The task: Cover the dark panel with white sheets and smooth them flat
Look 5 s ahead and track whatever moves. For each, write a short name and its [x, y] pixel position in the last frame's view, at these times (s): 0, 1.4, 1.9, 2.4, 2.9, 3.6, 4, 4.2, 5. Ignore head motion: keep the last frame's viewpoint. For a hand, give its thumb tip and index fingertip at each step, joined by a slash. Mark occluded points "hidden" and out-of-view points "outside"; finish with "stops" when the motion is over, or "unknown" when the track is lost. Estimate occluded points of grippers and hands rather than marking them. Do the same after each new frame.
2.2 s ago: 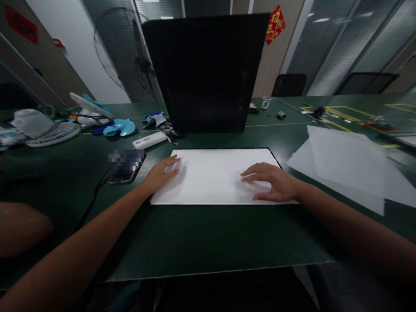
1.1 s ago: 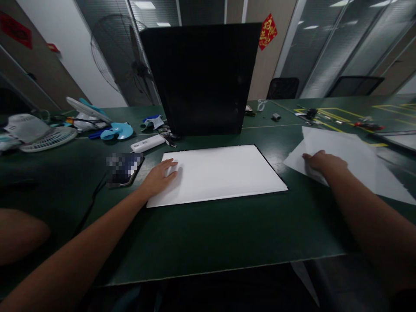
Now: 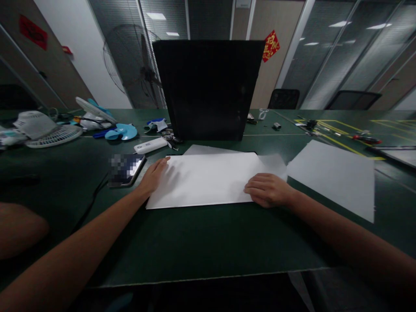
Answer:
translucent white sheet: [224, 173] [214, 178] [214, 178] hidden hidden hidden hidden hidden hidden
translucent white sheet: [337, 174] [336, 174] [293, 159] [215, 175] [214, 178] stops
left hand: [166, 160]/[171, 159] [178, 173]/[178, 168] [176, 172]/[174, 163] [169, 167]/[171, 160] [167, 160]/[171, 162] [170, 175]/[174, 165] [172, 176]/[177, 166] [175, 176]/[178, 167] [179, 179]/[181, 168]
right hand: [252, 195]/[245, 194] [280, 164]/[294, 164] [284, 162]/[282, 157] [257, 195]/[249, 194] [261, 192]/[253, 191] [257, 201]/[249, 194] [252, 206]/[237, 187] [251, 205]/[237, 186] [262, 170]/[262, 161]

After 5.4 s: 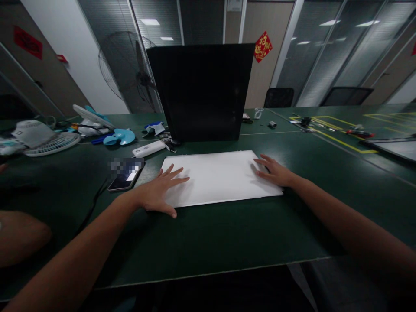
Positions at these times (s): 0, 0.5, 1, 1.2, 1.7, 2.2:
left hand: [175, 216]/[189, 179] [172, 212]/[185, 181] [175, 211]/[186, 182] [176, 210]/[187, 182] [177, 210]/[187, 182] [174, 174]/[166, 163]
right hand: [256, 173]/[253, 161] [255, 180]/[249, 165] [256, 186]/[246, 168] [256, 202]/[239, 177] [252, 200]/[237, 185] [257, 164]/[262, 156]

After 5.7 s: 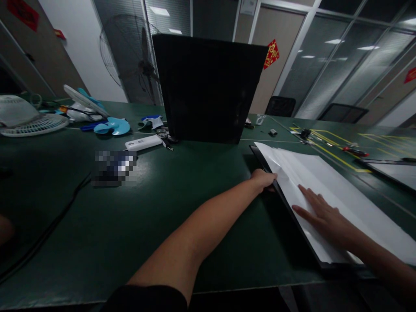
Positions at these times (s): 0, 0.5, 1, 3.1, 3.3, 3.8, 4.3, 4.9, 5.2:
dark flat panel: hidden [291, 209] [311, 206] [228, 191] [211, 182] stops
translucent white sheet: [328, 195] [329, 195] [336, 177] [345, 191] [340, 189] [256, 178] [194, 189] [210, 179] [212, 181]
right hand: [296, 205]/[301, 188] [303, 198]/[304, 189] [359, 181]/[354, 184] [322, 196]/[334, 191] [326, 196]/[332, 189] [281, 216]/[253, 207] [254, 189]/[248, 190] [278, 176]/[259, 183] [263, 175]/[258, 172]

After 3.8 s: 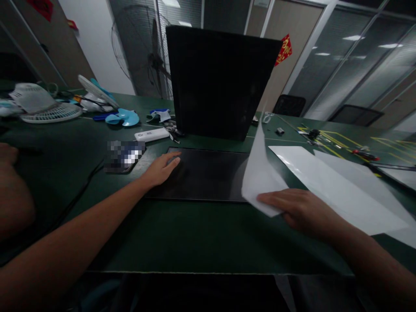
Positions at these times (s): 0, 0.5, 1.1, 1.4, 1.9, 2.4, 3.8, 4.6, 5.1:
translucent white sheet: [261, 173] [195, 180] [219, 175] stops
left hand: [179, 159]/[181, 154] [149, 137]/[168, 149] [172, 165]/[169, 156] [172, 165]/[171, 163] stops
right hand: [284, 210]/[257, 199] [259, 185]/[253, 185] [284, 172]/[263, 179] [268, 171]/[263, 169] [263, 177]/[260, 168] stops

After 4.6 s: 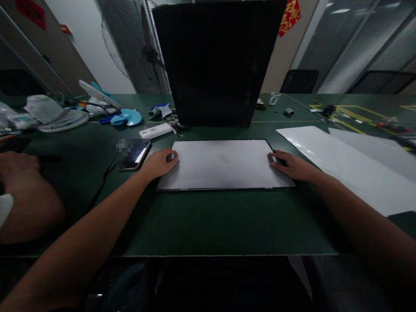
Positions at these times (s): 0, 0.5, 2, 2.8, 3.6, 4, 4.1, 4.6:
translucent white sheet: [222, 163] [222, 163] [172, 174] stops
glossy opaque white sheet: [342, 165] [342, 165] [343, 164] [342, 166] [253, 160] [238, 165] [236, 165] [226, 164]
right hand: [272, 164]/[267, 155] [272, 164]/[267, 155] [298, 154]/[305, 152] [303, 153]/[312, 147] [264, 173]/[253, 163] [260, 170]/[253, 157] [269, 161]/[266, 152] [270, 160]/[269, 158]

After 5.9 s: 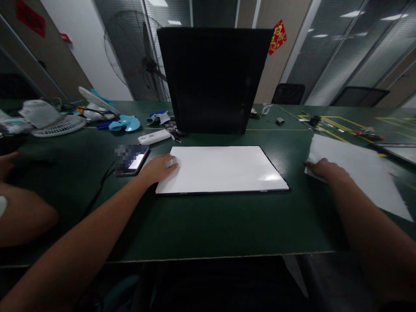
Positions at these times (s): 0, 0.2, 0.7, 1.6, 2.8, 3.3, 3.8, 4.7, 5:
translucent white sheet: [352, 167] [337, 161] [266, 148] [223, 168] [220, 167] [217, 169] [217, 169] [217, 169] hidden
translucent white sheet: hidden [371, 173] [371, 173] [371, 173] [371, 173] [371, 173] [359, 170] [252, 164] [225, 163]
right hand: [304, 161]/[322, 161] [309, 161]/[321, 159] [278, 162]/[277, 153] [265, 186]/[252, 176] [267, 164]/[264, 160] [300, 157]/[317, 152] [301, 159]/[314, 159] unknown

